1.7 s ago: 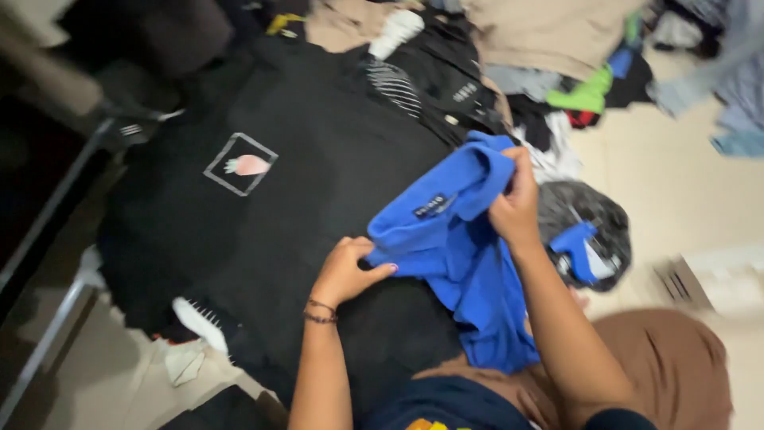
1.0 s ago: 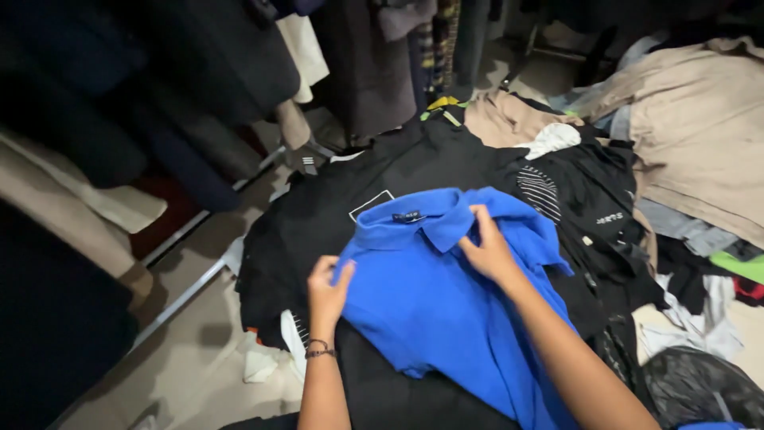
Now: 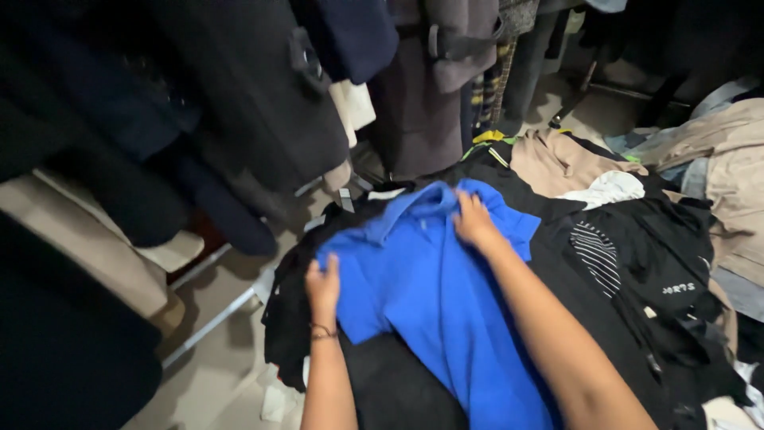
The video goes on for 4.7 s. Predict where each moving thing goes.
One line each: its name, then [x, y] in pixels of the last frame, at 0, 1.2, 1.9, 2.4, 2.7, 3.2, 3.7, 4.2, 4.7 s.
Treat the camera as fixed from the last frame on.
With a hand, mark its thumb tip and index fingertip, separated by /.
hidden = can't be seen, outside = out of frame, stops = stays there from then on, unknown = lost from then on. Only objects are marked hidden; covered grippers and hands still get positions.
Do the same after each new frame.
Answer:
blue polo shirt: [448, 299] [464, 286] [476, 296] [473, 306] [474, 314] [456, 310] [444, 314] [437, 330] [457, 330]
left hand: [334, 255]/[319, 261] [332, 329]/[326, 304] [306, 299]/[333, 287] [381, 314]/[398, 320] [372, 315]/[373, 315] [343, 289]/[329, 283] [332, 281]/[322, 269] [367, 322]/[329, 298] [427, 370]/[417, 322]
right hand: [454, 214]/[455, 191] [459, 312]/[460, 316] [444, 357]/[449, 327] [438, 340]/[439, 343] [424, 372]/[415, 366] [437, 394]/[423, 368] outside [482, 370]/[477, 356] [578, 344]/[574, 347]

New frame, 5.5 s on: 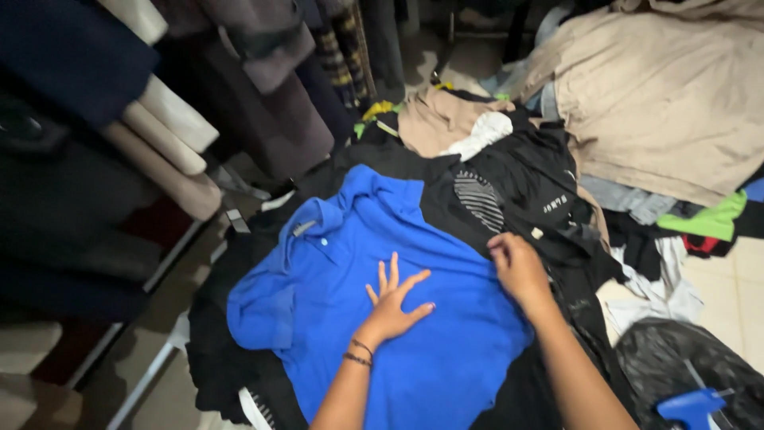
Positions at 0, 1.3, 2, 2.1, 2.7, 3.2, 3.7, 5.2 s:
blue polo shirt: [388, 305] [372, 281] [380, 287] [379, 288] [389, 290] [387, 293] [384, 300] [395, 315]
left hand: [432, 307]/[429, 273] [325, 211]/[268, 216] [398, 196]/[397, 198] [392, 185]/[392, 185] [433, 229]/[418, 209] [480, 291]/[449, 247] [504, 336]/[472, 273] [289, 354]/[248, 351]
right hand: [497, 251]/[490, 244] [380, 218]/[373, 199] [420, 208]/[427, 211] [423, 224]/[430, 215] [508, 284]/[508, 286] [530, 294]/[527, 298] [533, 320]/[537, 325] outside

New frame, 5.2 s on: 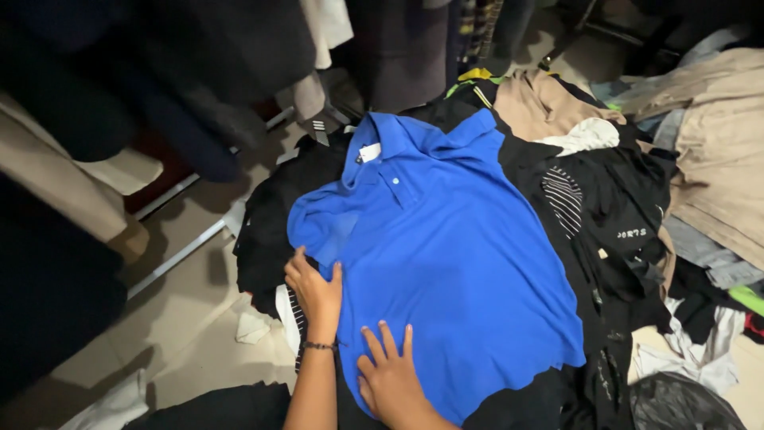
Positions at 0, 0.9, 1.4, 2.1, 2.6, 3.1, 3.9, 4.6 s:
blue polo shirt: [442, 269] [436, 256] [426, 251] [419, 240] [425, 235] [424, 226] [426, 245] [426, 245]
left hand: [336, 265]/[302, 248] [276, 246]/[255, 236] [328, 215]/[314, 202] [336, 142]/[329, 136] [421, 196]/[424, 160] [444, 183]/[454, 143] [471, 242]/[458, 210] [458, 320]/[440, 272]
right hand: [361, 379]/[365, 367] [354, 330]/[357, 331] [393, 240]/[388, 235] [435, 130]/[440, 122] [494, 138]/[503, 114] [523, 130]/[526, 123] [512, 221]/[516, 197] [491, 297]/[497, 269]

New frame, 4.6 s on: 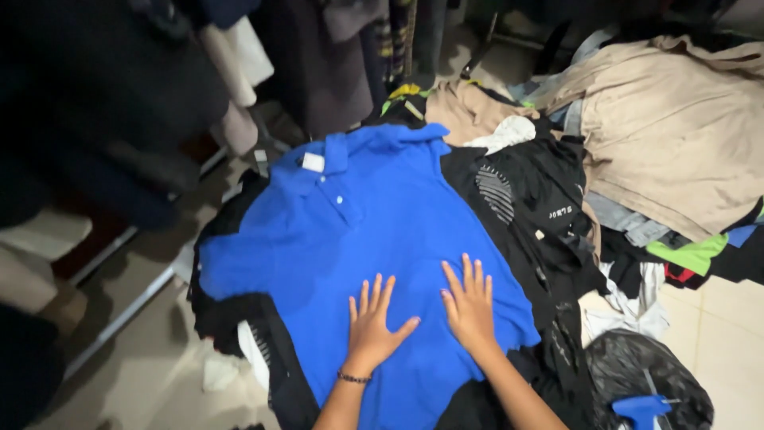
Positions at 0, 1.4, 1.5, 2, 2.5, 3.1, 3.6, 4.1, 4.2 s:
black and gray printed garment: [565, 328] [565, 328] [565, 328] [565, 328] [574, 369] [568, 334] [573, 338] [595, 377] [597, 380]
left hand: [416, 320]/[392, 278] [482, 356]/[480, 317] [496, 354]/[500, 315] [535, 381]/[542, 357] [550, 363]/[560, 352] [548, 331]/[561, 318] [558, 329]/[566, 320] [619, 386]/[630, 389] [621, 392]/[630, 398]
right hand: [444, 292]/[444, 264] [469, 401]/[472, 370] [482, 392]/[491, 360] [517, 386]/[526, 363] [581, 379]/[588, 364] [558, 344]/[569, 328] [587, 339]/[587, 340] [610, 355]/[580, 352] [594, 359]/[570, 347]

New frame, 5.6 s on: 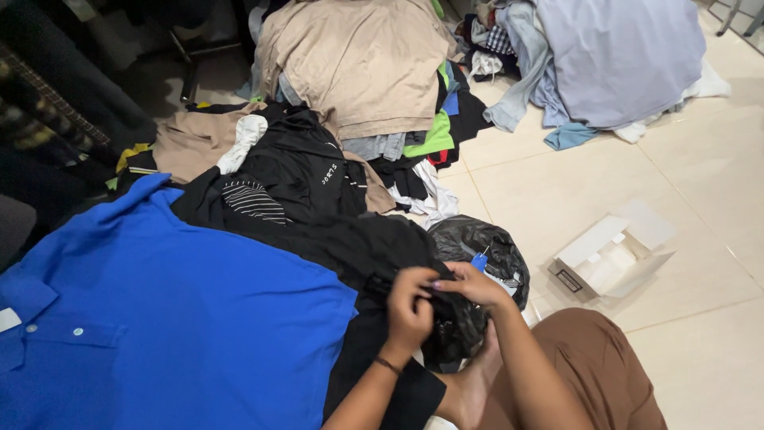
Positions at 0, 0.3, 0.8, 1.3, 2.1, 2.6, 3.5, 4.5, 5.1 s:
black and gray printed garment: [418, 281] [422, 295] [423, 307] [423, 308] [418, 307] [420, 305] [412, 304] [428, 312] [429, 308]
left hand: [419, 301]/[435, 275] [420, 298]/[389, 273] [404, 312]/[420, 281] [383, 274]/[386, 262] [372, 291]/[376, 245] [362, 271]/[370, 284] [380, 265]/[363, 245] [408, 312]/[410, 295] [418, 296]/[414, 282]
right hand: [434, 286]/[428, 279] [420, 357]/[418, 351] [431, 296]/[433, 252] [467, 328]/[458, 289] [447, 314]/[440, 270] [471, 263]/[477, 241] [463, 260]/[455, 264] [473, 264]/[475, 268] [483, 255]/[482, 257]

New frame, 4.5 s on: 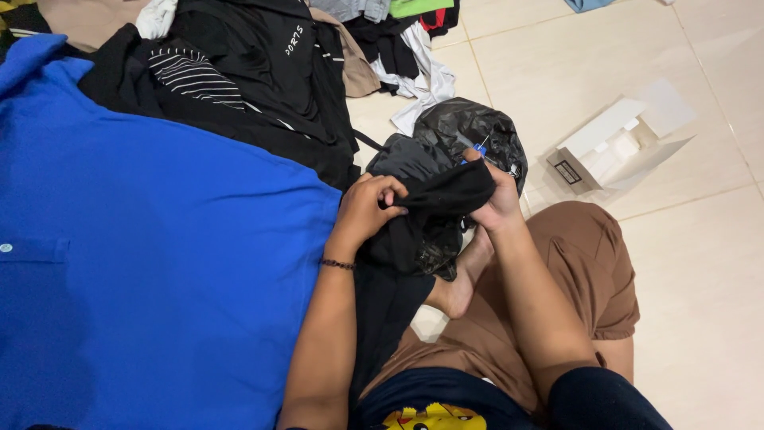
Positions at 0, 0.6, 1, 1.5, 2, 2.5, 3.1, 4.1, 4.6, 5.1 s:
black and gray printed garment: [424, 215] [425, 210] [421, 210] [421, 209] [396, 211] [399, 201] [397, 208] [419, 226] [412, 246] [444, 250]
left hand: [401, 215]/[403, 197] [413, 199]/[408, 182] [369, 163]/[385, 186] [438, 221]/[429, 166] [326, 167]/[340, 169] [356, 175]/[360, 195] [352, 181]/[356, 201] [412, 239]/[419, 221] [384, 289]/[396, 260] [378, 227]/[390, 199]
right hand: [477, 160]/[479, 165] [489, 149]/[486, 152] [485, 147]/[481, 151] [454, 159]/[444, 151] [433, 182]/[430, 172] [415, 163]/[425, 112] [421, 171]/[433, 129] [455, 193]/[450, 196] [450, 272]/[444, 263] [526, 238]/[520, 225]

